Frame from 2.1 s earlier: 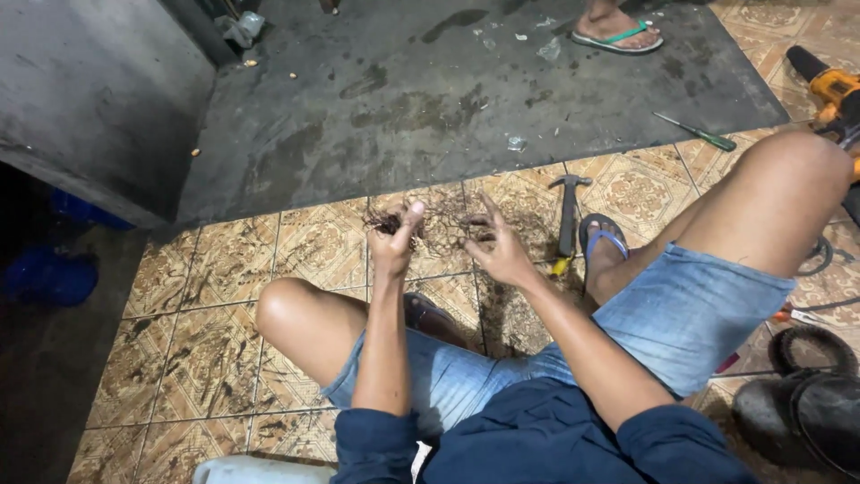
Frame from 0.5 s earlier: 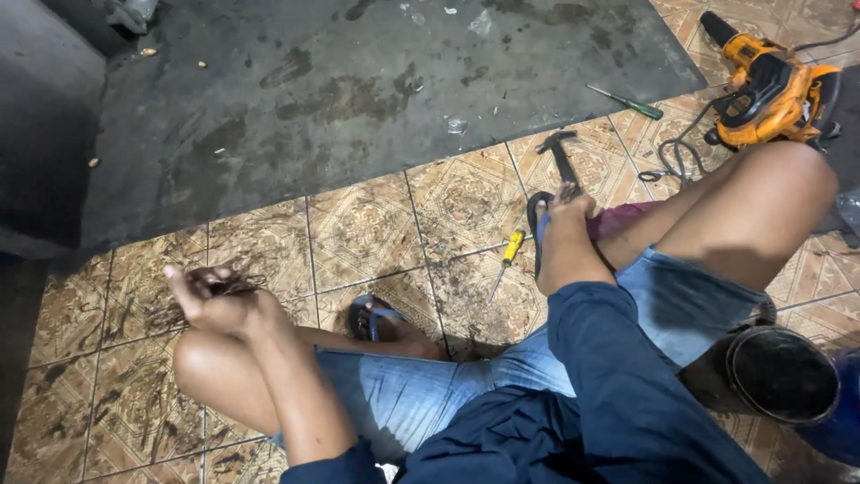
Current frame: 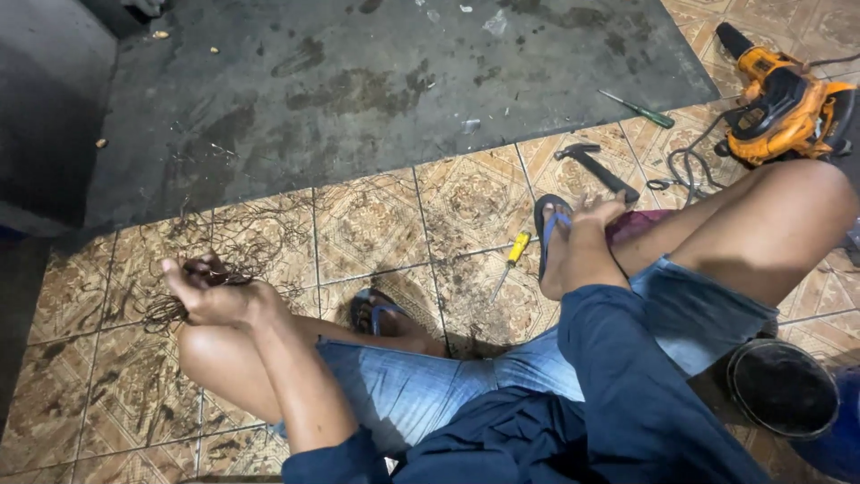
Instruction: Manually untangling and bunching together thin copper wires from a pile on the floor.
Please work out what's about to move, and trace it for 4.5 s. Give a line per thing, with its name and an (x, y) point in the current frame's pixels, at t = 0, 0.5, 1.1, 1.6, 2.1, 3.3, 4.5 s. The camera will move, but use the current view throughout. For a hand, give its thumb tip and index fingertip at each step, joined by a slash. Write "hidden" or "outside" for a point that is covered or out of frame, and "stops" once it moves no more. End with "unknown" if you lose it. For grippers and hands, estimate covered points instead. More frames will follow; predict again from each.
tangled copper wire bundle: (208, 276) (206, 289) (268, 243) (324, 213) (364, 213) (373, 227) (413, 206)
black-handled claw hammer: (598, 171) (584, 176) (619, 163) stops
left hand: (165, 258)/(183, 263) (154, 282)/(161, 280) (273, 219)/(282, 226) (340, 202)/(337, 216) (399, 228)/(350, 180) (402, 235)/(387, 192) (431, 226)/(412, 203)
right hand: (605, 198)/(594, 201) (601, 179)/(598, 179) (448, 167)/(460, 107) (372, 229)/(375, 196) (413, 234)/(396, 207) (447, 176)/(437, 130) (427, 259)/(425, 249)

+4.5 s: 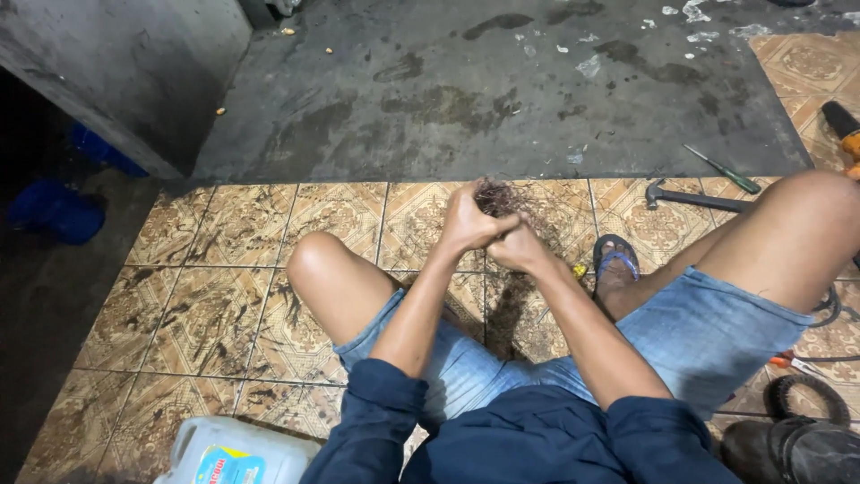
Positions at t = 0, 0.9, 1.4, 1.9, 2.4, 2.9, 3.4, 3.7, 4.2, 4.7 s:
tangled copper wire bundle: (497, 202) (474, 197) (481, 225) (485, 230) (482, 225) (480, 216) (483, 216) (486, 223) (480, 235) (469, 229)
left hand: (516, 218)/(501, 196) (499, 203)/(491, 205) (450, 159)/(460, 120) (448, 203)/(531, 203) (511, 224)/(503, 215) (502, 198)/(510, 186) (510, 197)/(515, 189) (512, 218)/(519, 205) (485, 250)/(513, 232) (486, 212)/(485, 217)
right hand: (495, 256)/(494, 248) (466, 239)/(479, 215) (481, 251)/(489, 240) (503, 270)/(482, 245) (478, 270)/(465, 236) (465, 266)/(462, 243) (477, 252)/(474, 232) (463, 266)/(467, 239) (476, 274)/(463, 236) (448, 283)/(454, 253)

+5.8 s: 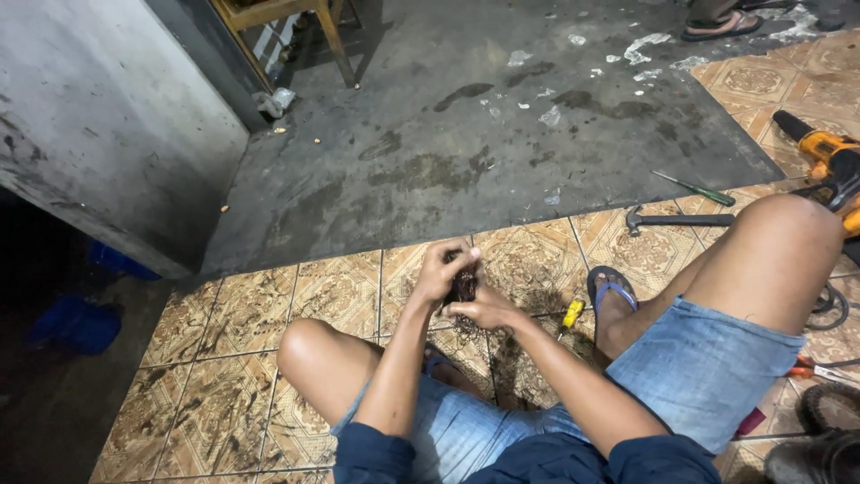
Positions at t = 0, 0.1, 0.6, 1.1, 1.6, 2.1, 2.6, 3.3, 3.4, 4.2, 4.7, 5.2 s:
tangled copper wire bundle: (461, 282) (463, 271) (505, 241) (529, 234) (520, 242) (504, 249) (536, 234) (513, 240) (510, 243) (482, 274) (510, 260) (471, 273)
left hand: (481, 254)/(476, 260) (475, 240)/(476, 234) (547, 312)/(491, 232) (530, 297)/(494, 232) (472, 255)/(472, 260) (472, 250)/(472, 257) (484, 259)/(483, 272) (467, 262)/(464, 275) (464, 261)/(467, 272) (470, 265)/(452, 262) (462, 257)/(465, 272) (500, 281)/(488, 265)
right hand: (458, 310)/(446, 306) (451, 299)/(451, 301) (480, 254)/(484, 262) (513, 240)/(513, 242) (494, 257)/(496, 253) (477, 274)/(484, 269) (499, 250)/(502, 256) (485, 252)/(511, 275) (482, 255)/(509, 275) (482, 315)/(492, 307) (488, 281)/(490, 276) (471, 305)/(468, 298)

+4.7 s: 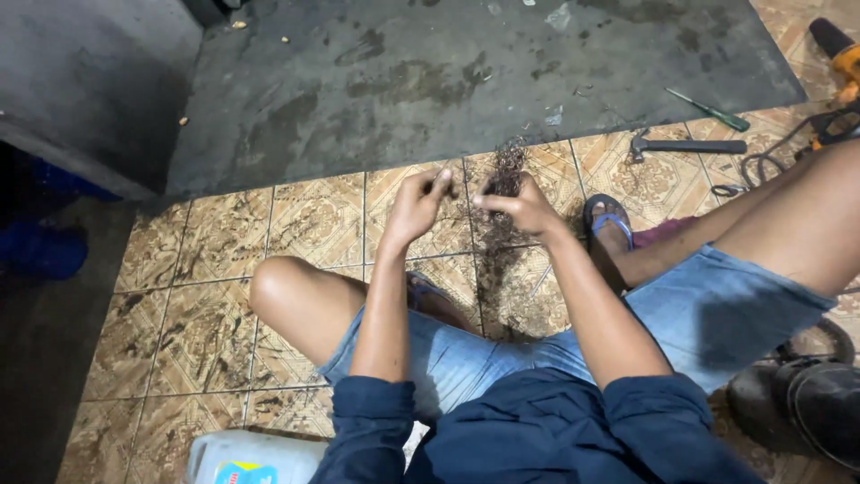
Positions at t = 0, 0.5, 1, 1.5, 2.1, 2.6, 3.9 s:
tangled copper wire bundle: (505, 181) (462, 194) (431, 197) (431, 200) (527, 148) (522, 141) (488, 198)
left hand: (452, 177)/(455, 195) (493, 205)/(480, 186) (422, 160)/(430, 177) (421, 164)/(430, 182) (515, 216)/(486, 166) (514, 213)/(486, 211) (480, 228)/(467, 233)
right hand: (479, 204)/(482, 198) (459, 229)/(457, 221) (444, 246)/(450, 182) (434, 239)/(443, 208) (494, 178)/(494, 183) (492, 165)/(494, 150) (509, 204)/(490, 168)

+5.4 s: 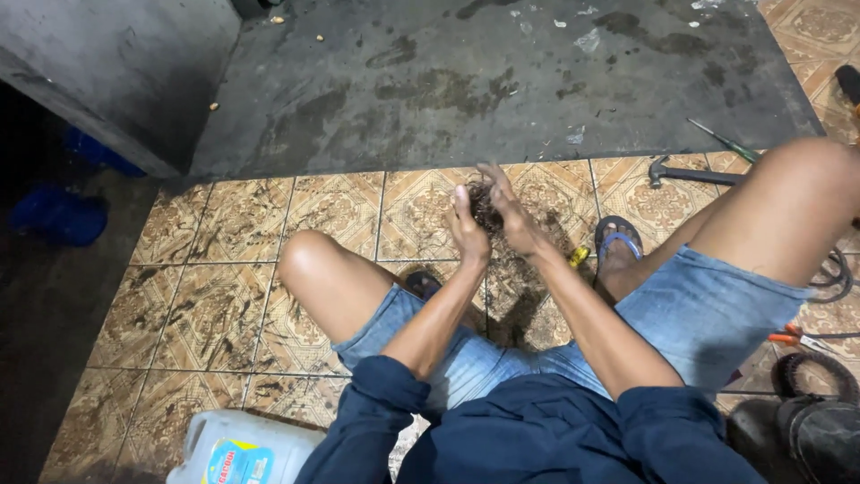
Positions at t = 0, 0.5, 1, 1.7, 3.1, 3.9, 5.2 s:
tangled copper wire bundle: (481, 206) (463, 195) (473, 190) (535, 170) (438, 164) (417, 144) (523, 180)
left hand: (460, 192)/(480, 188) (439, 181)/(458, 179) (442, 156)/(454, 156) (540, 193)/(502, 155) (456, 208)/(458, 182) (441, 163)/(436, 155) (531, 201)/(528, 201)
right hand: (492, 192)/(483, 161) (465, 198)/(461, 164) (456, 215)/(471, 180) (526, 179)/(522, 178) (466, 199)/(483, 166) (468, 206)/(481, 181) (515, 186)/(520, 173)

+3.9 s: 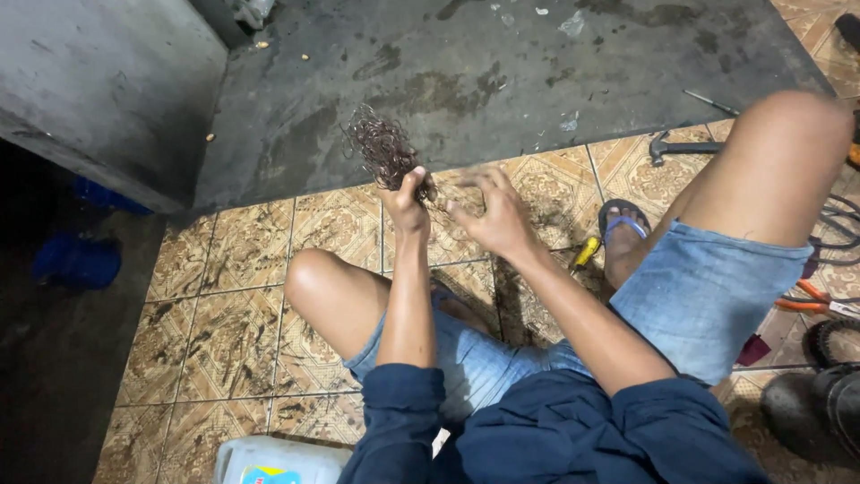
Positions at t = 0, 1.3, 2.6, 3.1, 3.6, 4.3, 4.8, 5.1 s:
tangled copper wire bundle: (392, 157) (502, 178) (500, 182) (499, 193) (477, 197) (467, 191) stops
left hand: (419, 173)/(413, 165) (511, 199)/(509, 199) (472, 181)/(462, 180) (408, 154)/(385, 152) (456, 164)/(420, 169) (478, 188)/(447, 192) (468, 188)/(435, 190) (475, 198)/(448, 183)
right hand: (449, 212)/(459, 186) (495, 185)/(500, 170) (511, 184)/(506, 178) (517, 192)/(505, 178) (488, 204)/(497, 189) (479, 216)/(481, 201) (457, 212)/(479, 199) (493, 219)/(488, 205)

